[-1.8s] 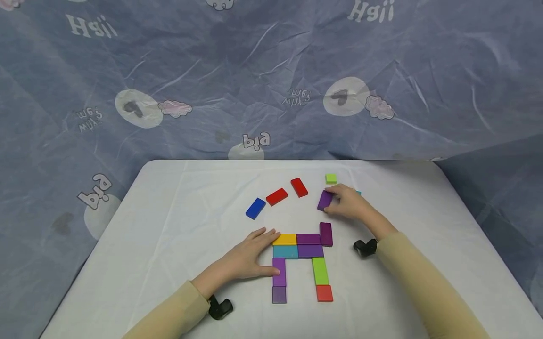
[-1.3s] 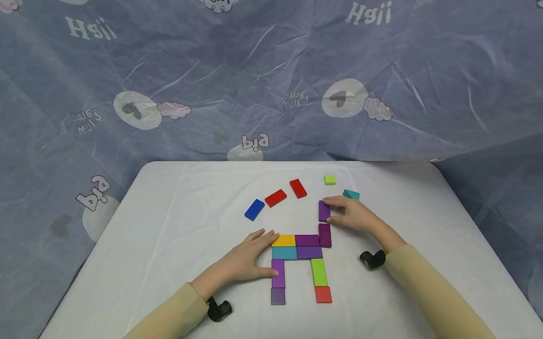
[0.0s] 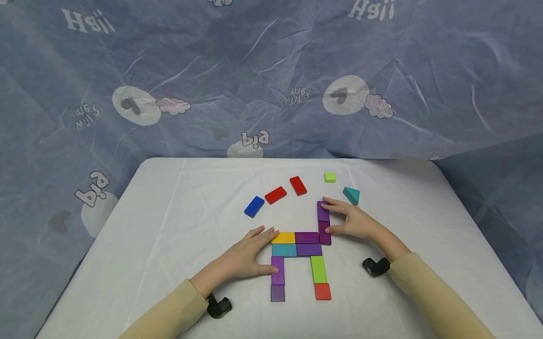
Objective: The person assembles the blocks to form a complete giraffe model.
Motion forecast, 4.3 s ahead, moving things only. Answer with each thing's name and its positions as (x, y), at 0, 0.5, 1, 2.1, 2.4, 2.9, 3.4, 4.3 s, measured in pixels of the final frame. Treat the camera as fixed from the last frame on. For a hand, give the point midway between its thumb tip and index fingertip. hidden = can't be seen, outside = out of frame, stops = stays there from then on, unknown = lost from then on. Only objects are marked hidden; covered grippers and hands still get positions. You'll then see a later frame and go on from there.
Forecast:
red rectangular block: (298, 186) (298, 186) (298, 186) (298, 185) (313, 184) (323, 190) stops
right hand: (329, 217) (329, 218) (327, 204) (308, 191) (322, 189) (331, 184) (328, 185) (328, 189)

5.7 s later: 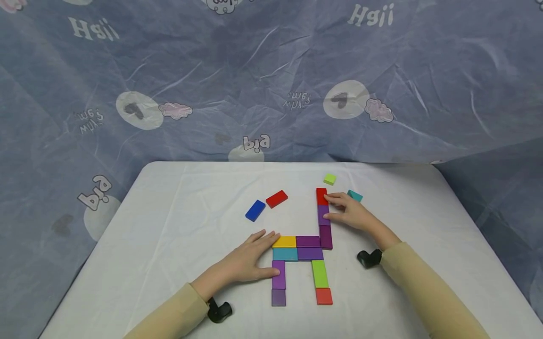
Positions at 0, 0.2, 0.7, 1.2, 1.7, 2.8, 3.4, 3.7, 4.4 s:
red rectangular block: (277, 199) (277, 199) (277, 199) (280, 198) (301, 181) (312, 180) (317, 181) stops
left hand: (286, 253) (284, 249) (282, 209) (288, 199) (309, 182) (314, 183) (319, 184) stops

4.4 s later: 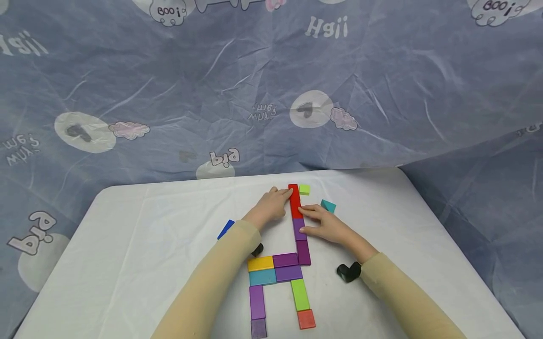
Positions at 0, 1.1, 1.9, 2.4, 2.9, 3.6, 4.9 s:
left hand: (294, 199) (273, 259) (267, 282) stops
right hand: (305, 219) (305, 220) (306, 219) (311, 193) stops

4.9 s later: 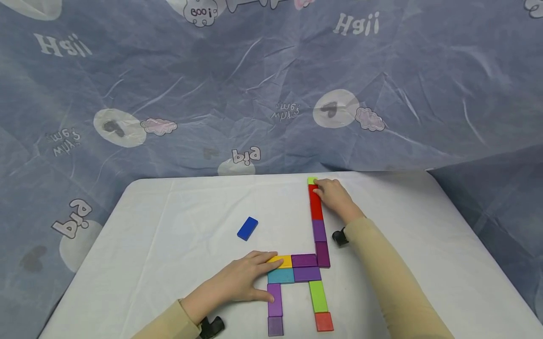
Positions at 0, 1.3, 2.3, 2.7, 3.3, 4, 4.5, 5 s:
teal triangular block: hidden (347, 202) (329, 181) stops

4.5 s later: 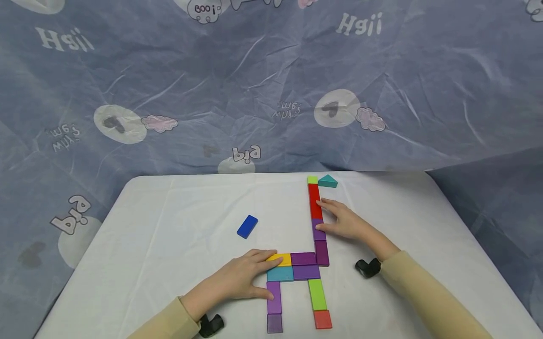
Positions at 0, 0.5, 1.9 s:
blue rectangular block: (248, 226) (248, 226) (250, 256)
left hand: (285, 278) (286, 277) (256, 259)

